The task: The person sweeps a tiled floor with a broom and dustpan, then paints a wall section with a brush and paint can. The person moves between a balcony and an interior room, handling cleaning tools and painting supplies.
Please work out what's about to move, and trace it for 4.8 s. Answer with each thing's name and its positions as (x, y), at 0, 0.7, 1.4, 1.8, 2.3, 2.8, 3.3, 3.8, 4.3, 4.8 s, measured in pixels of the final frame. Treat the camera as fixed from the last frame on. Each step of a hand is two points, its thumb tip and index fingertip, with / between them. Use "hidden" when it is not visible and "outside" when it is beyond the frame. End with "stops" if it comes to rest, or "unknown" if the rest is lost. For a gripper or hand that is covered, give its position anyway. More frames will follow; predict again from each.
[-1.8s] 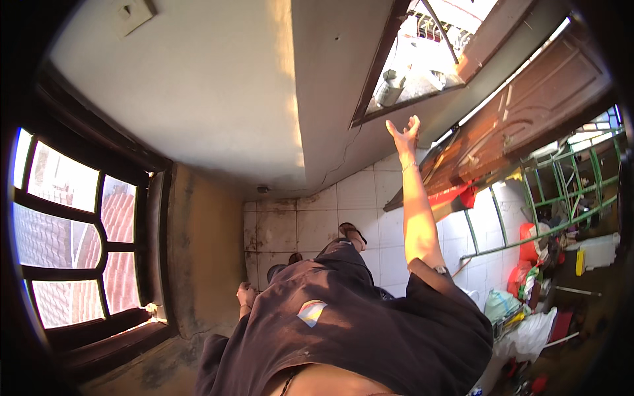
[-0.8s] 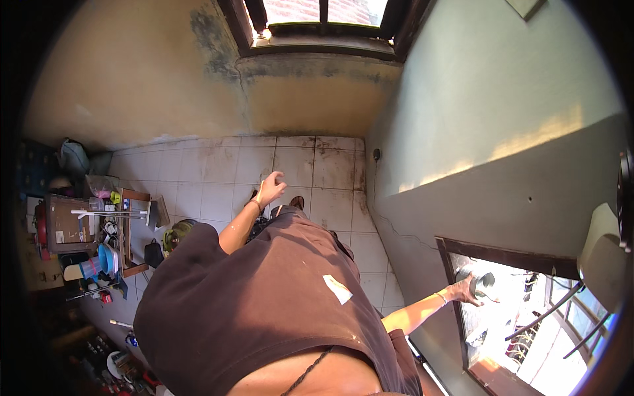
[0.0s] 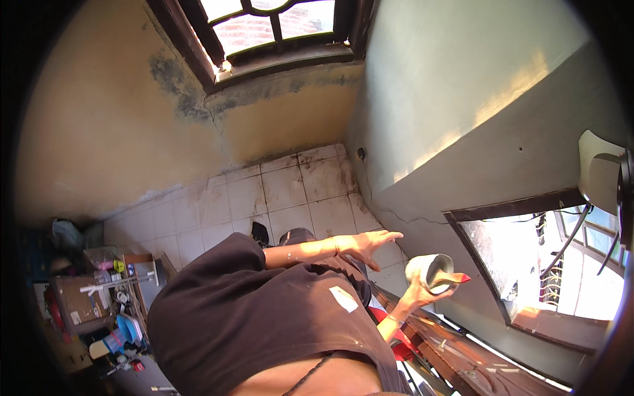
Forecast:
gray plastic paint container: (429, 273) (346, 165) (353, 120) (348, 125) (339, 141) (349, 126) (332, 136) (299, 139) (300, 135) (325, 163)
paintbrush with red-tipped wooden handle: (448, 278) (368, 183) (370, 136) (368, 139) (357, 156) (364, 143) (355, 141) (323, 142) (324, 138) (350, 154)
left hand: (377, 267)/(401, 236) (234, 219)/(230, 212) (233, 197)/(234, 199) (276, 158)/(282, 159) (236, 194)/(235, 193) (242, 229)/(240, 233) (258, 193)/(255, 196) (235, 295)/(236, 299) (235, 233)/(234, 231) (241, 227)/(236, 227)
right hand: (418, 267)/(457, 280) (331, 180)/(376, 178) (341, 133)/(378, 138) (338, 140)/(372, 139) (326, 156)/(359, 155) (334, 146)/(368, 136) (326, 152)/(358, 140) (293, 156)/(331, 142) (298, 153)/(322, 138) (323, 172)/(353, 153)

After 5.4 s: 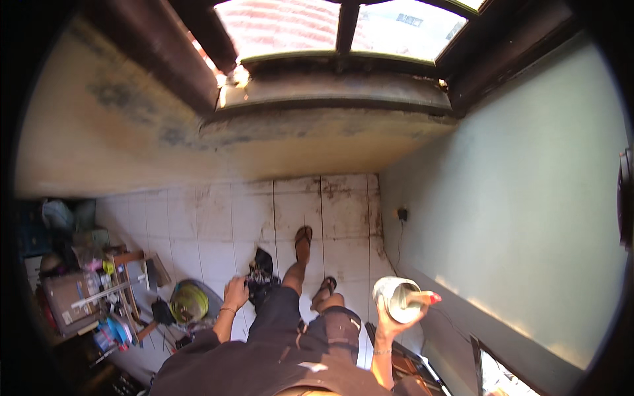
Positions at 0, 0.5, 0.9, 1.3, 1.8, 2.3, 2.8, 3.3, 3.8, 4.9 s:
gray plastic paint container: (397, 299) (399, 299) (404, 300) (400, 289) (393, 301) (390, 340) (410, 372) (410, 348) (395, 275) (371, 198)
paintbrush with red-tipped wooden handle: (421, 298) (422, 304) (424, 303) (423, 297) (414, 308) (407, 340) (428, 369) (439, 351) (416, 271) (376, 204)
left hand: (247, 289)/(244, 280) (368, 198)/(377, 191) (278, 108)/(225, 77) (229, 303)/(226, 296) (312, 217)/(333, 212) (198, 308)/(193, 299) (157, 343)/(192, 323) (342, 251)/(351, 230) (358, 286)/(383, 233) (370, 214)/(369, 189)
right hand: (378, 301)/(423, 297) (383, 300)/(425, 305) (385, 298)/(428, 299) (383, 283)/(424, 290) (375, 297)/(415, 305) (374, 335)/(412, 339) (394, 367)/(434, 371) (391, 348)/(436, 356) (373, 275)/(419, 271) (377, 207)/(378, 205)

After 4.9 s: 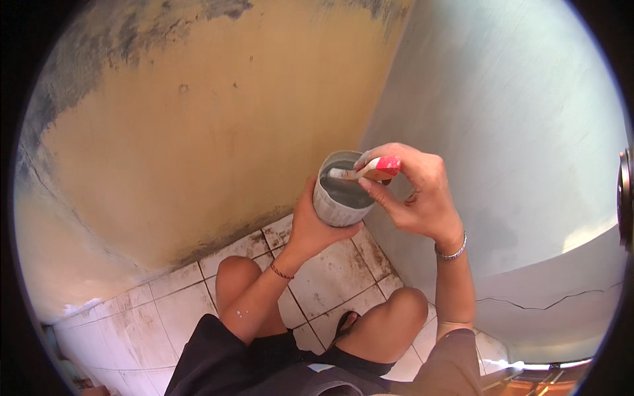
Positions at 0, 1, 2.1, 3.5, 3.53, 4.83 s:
paintbrush with red-tipped wooden handle: (365, 171) (374, 188) (362, 194) (365, 192) (363, 192) (372, 183)
left hand: (360, 223)/(331, 177) (351, 229)/(325, 188) (349, 227)/(321, 185) (348, 223)/(317, 184) (348, 222)/(317, 184) (343, 217)/(312, 177)
right hand: (370, 179)/(371, 167) (363, 192)/(373, 182) (364, 196)/(368, 190) (365, 195)/(375, 187) (366, 195)/(373, 188) (377, 180)/(394, 172)

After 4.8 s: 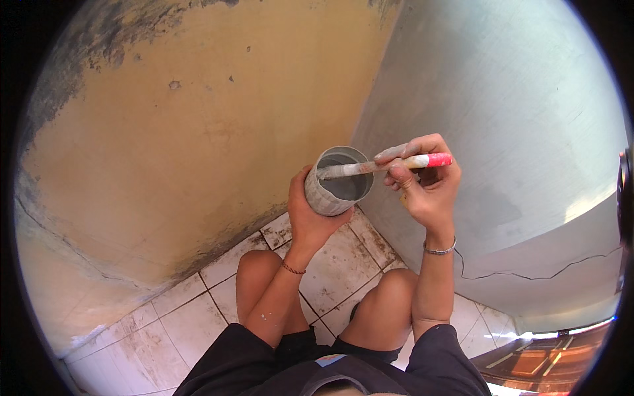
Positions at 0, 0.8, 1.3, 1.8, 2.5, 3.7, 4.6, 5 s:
gray plastic paint container: (339, 181) (343, 183) (319, 164) (315, 138) (272, 166) (250, 175) stops
paintbrush with red-tipped wooden handle: (384, 165) (372, 183) (378, 149) (391, 87) (360, 122) hidden (381, 60) (358, 108)
left hand: (349, 206)/(314, 169) (353, 204)/(320, 168) (340, 185)/(294, 154) (335, 162)/(289, 134) (300, 190)/(250, 162) (288, 200)/(233, 167) (292, 198)/(239, 165) (292, 202)/(242, 167)
right hand: (390, 162)/(405, 153) (376, 190)/(361, 176) (395, 154)/(403, 141) (423, 94)/(428, 90) (377, 126)/(379, 128) (419, 31)/(418, 39) (407, 77)/(406, 83) (378, 103)/(382, 112)

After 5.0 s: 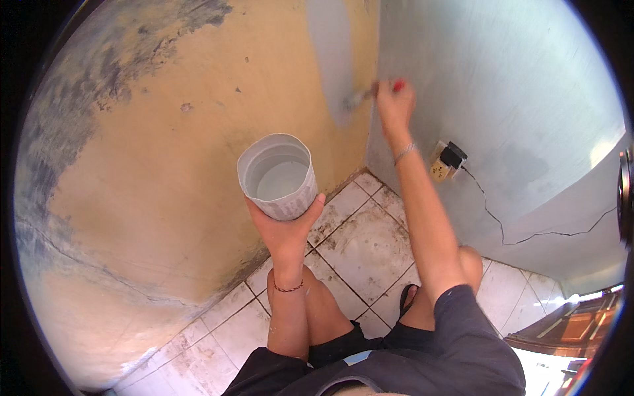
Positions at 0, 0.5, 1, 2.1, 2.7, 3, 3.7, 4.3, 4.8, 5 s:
gray plastic paint container: (277, 177) (284, 175) (285, 174) (295, 174) (300, 173) (292, 177) (294, 175) stops
paintbrush with red-tipped wooden handle: (371, 92) (377, 126) outside outside outside outside outside outside outside outside
right hand: (389, 83)/(396, 91) (397, 122)/(398, 125) outside outside outside outside outside outside outside outside

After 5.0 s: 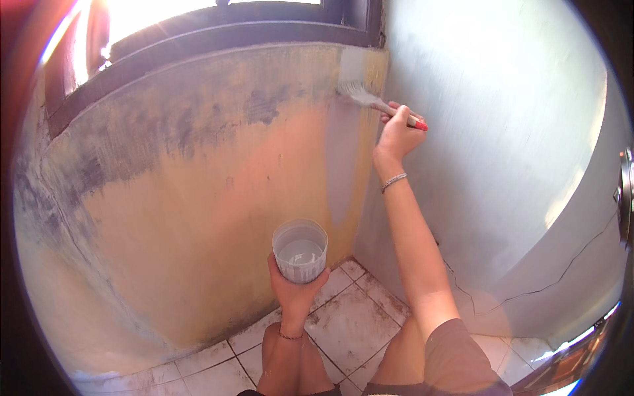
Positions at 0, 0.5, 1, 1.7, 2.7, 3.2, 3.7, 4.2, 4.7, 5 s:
gray plastic paint container: (300, 250) (286, 254) (287, 252) (282, 255) (281, 253) (285, 253) (287, 251) (289, 257) (259, 267) (263, 264)
paintbrush with red-tipped wooden handle: (381, 105) (360, 182) (397, 87) (366, 163) (370, 168) (378, 161) (358, 256) (367, 189) (341, 250) (363, 217)
left hand: (327, 269)/(284, 247) (318, 272)/(271, 248) (317, 271)/(272, 248) (316, 275)/(271, 250) (316, 272)/(275, 250) (319, 272)/(279, 249) (324, 270)/(284, 247) (326, 275)/(289, 255) (300, 284)/(252, 258) (301, 286)/(255, 258)
right hand: (403, 103)/(401, 105) (377, 178)/(375, 180) (407, 92)/(407, 98) (377, 157)/(381, 166) (390, 173)/(390, 180) (389, 163)/(390, 168) (367, 245)/(369, 249) (381, 186)/(384, 194) (350, 241)/(349, 247) (375, 226)/(371, 225)

